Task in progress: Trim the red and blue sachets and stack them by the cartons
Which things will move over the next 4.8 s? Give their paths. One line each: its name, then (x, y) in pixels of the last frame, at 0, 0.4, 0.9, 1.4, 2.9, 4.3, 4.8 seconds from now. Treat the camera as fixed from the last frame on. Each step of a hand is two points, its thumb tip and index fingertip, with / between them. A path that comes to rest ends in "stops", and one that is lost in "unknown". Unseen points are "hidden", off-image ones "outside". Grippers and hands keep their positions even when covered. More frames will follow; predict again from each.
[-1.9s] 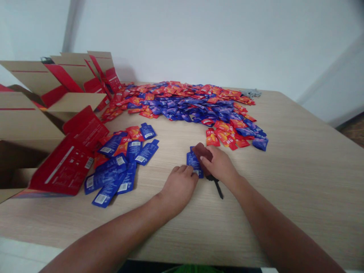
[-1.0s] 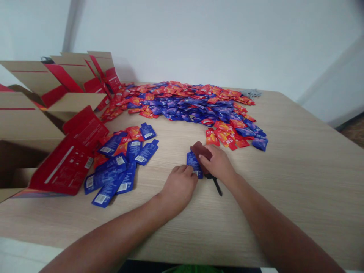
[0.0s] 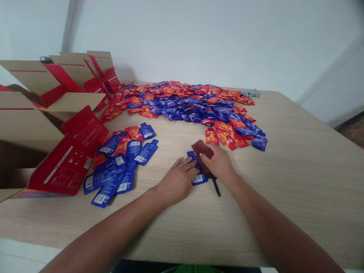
brown sanding tool with black handle: (204, 157) (201, 167) (203, 159) (199, 164) (204, 157) (212, 152) (211, 153)
blue sachet: (196, 168) (190, 166) (192, 164) (191, 167) (194, 162) (140, 147) (140, 147)
red and orange sachet: (212, 137) (212, 137) (212, 137) (212, 137) (212, 137) (210, 132) (201, 144)
left hand: (191, 180)/(200, 173) (193, 176)/(187, 172) (193, 177)/(191, 171) (193, 176)/(191, 172) (195, 174)/(195, 170) (213, 155)/(215, 147) (206, 163)/(207, 153)
right hand: (202, 154)/(203, 149) (199, 164)/(199, 160) (203, 156)/(203, 152) (197, 161)/(198, 158) (203, 154)/(205, 152) (212, 146)/(214, 144) (210, 148)/(212, 146)

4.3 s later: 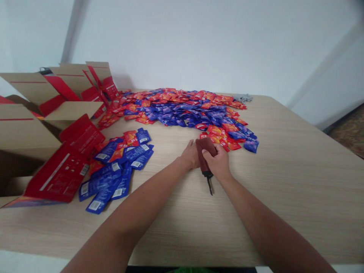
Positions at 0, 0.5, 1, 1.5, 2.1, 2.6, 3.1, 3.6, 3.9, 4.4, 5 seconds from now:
brown sanding tool with black handle: (205, 155) (204, 156) (204, 157) (194, 171) (195, 161) (194, 168) (195, 166) (196, 164) (194, 170) (196, 167) (194, 171)
red and orange sachet: (204, 136) (194, 148) (190, 169) (188, 176) (188, 172) (188, 175) stops
left hand: (208, 159)/(210, 151) (200, 167)/(201, 157) (188, 177)/(191, 174) (189, 178)/(188, 180) (189, 179)/(188, 181) (188, 179)/(189, 181) (188, 179)/(190, 181) (187, 179)/(188, 182) (185, 178)/(187, 184) stops
right hand: (205, 150)/(207, 149) (203, 152)/(205, 151) (203, 153)/(205, 152) (191, 168)/(189, 163) (194, 158)/(194, 155) (192, 165)/(191, 161) (192, 164)/(192, 160) (193, 162)/(194, 160) (192, 168)/(192, 164) (193, 164)/(195, 162) (191, 170)/(191, 165)

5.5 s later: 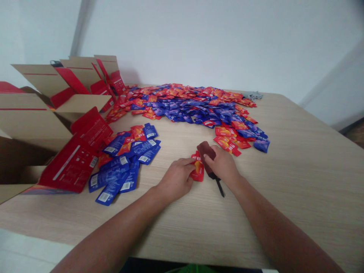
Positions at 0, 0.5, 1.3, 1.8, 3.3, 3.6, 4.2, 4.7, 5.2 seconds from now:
brown sanding tool with black handle: (208, 158) (209, 156) (207, 161) (206, 161) (201, 165) (205, 162) (204, 163) (212, 154) (201, 167)
red and orange sachet: (197, 166) (197, 166) (194, 164) (195, 168) (190, 172) (192, 168) (192, 169) (195, 159) (195, 167)
left hand: (190, 177)/(198, 173) (195, 180)/(203, 168) (193, 175)/(193, 174) (192, 176)/(199, 170) (190, 175)/(187, 168) (190, 175)/(187, 167) (190, 175)/(185, 169) (186, 169)/(190, 168) (194, 179)/(195, 184)
right hand: (206, 155)/(209, 154) (208, 152)/(211, 151) (205, 158)/(207, 156) (203, 159)/(205, 157) (198, 164)/(200, 160) (202, 160)/(204, 158) (201, 161)/(203, 158) (211, 148)/(214, 146) (198, 166)/(197, 160)

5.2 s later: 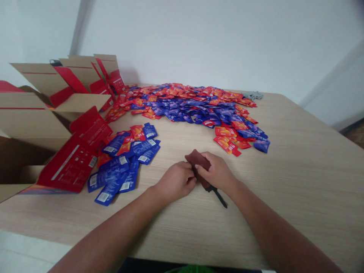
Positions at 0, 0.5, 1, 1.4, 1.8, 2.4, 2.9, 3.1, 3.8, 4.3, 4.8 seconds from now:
brown sanding tool with black handle: (200, 168) (200, 166) (199, 167) (205, 161) (199, 168) (204, 162) (200, 166) (204, 162) (203, 163) (199, 169) (208, 159)
red and orange sachet: (194, 167) (194, 175) (194, 176) (196, 167) (195, 176) (195, 168) (195, 175) (196, 169) (195, 170) (194, 177) (197, 169)
left hand: (194, 180)/(194, 184) (193, 179)/(191, 185) (193, 179)/(192, 185) (193, 180)/(191, 186) (192, 179)/(192, 185) (193, 180)/(191, 186) (192, 179)/(192, 184) (193, 179)/(191, 185) (192, 180)/(191, 185) (190, 179)/(194, 183) (188, 180)/(203, 181)
right hand: (198, 167)/(196, 160) (198, 164)/(199, 160) (197, 166)/(197, 160) (203, 158)/(205, 156) (197, 166)/(196, 161) (202, 159)/(204, 157) (197, 164)/(199, 159) (201, 160)/(203, 157) (200, 160)/(202, 159) (197, 166)/(196, 161) (205, 156)/(209, 156)

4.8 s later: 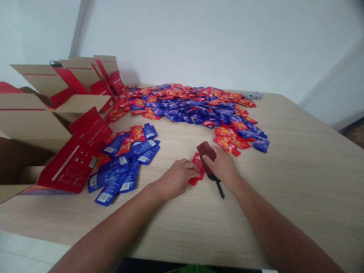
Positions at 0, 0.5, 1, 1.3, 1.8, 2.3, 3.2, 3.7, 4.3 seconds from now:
brown sanding tool with black handle: (208, 159) (206, 160) (201, 166) (207, 161) (203, 166) (204, 164) (200, 170) (210, 158) (210, 157)
red and orange sachet: (197, 168) (195, 170) (190, 171) (195, 166) (192, 170) (193, 168) (189, 173) (195, 165) (138, 134)
left hand: (188, 180)/(203, 181) (196, 179)/(195, 172) (193, 174)/(195, 176) (194, 175)/(195, 173) (194, 176)/(194, 174) (193, 176)/(195, 174) (194, 176)/(194, 175) (188, 174)/(192, 169) (139, 138)/(140, 129)
right hand: (205, 156)/(209, 156) (204, 156)/(206, 154) (198, 164)/(200, 161) (205, 158)/(208, 157) (199, 164)/(202, 162) (200, 161)/(204, 159) (197, 167)/(199, 165) (208, 155)/(211, 154) (208, 153)/(212, 152)

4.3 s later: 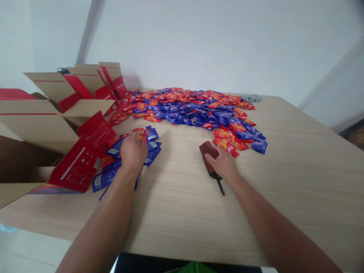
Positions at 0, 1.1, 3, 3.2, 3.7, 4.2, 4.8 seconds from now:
brown sanding tool with black handle: (210, 158) (205, 159) hidden (205, 162) (203, 162) (203, 161) (204, 159)
red and orange sachet: (209, 126) (209, 126) (201, 165) (200, 172) (197, 169) (197, 168) (198, 165)
left hand: (141, 140)/(142, 132) (206, 133)/(206, 121) (200, 178)/(206, 174) (198, 177)/(199, 180) (197, 181)/(196, 185) stops

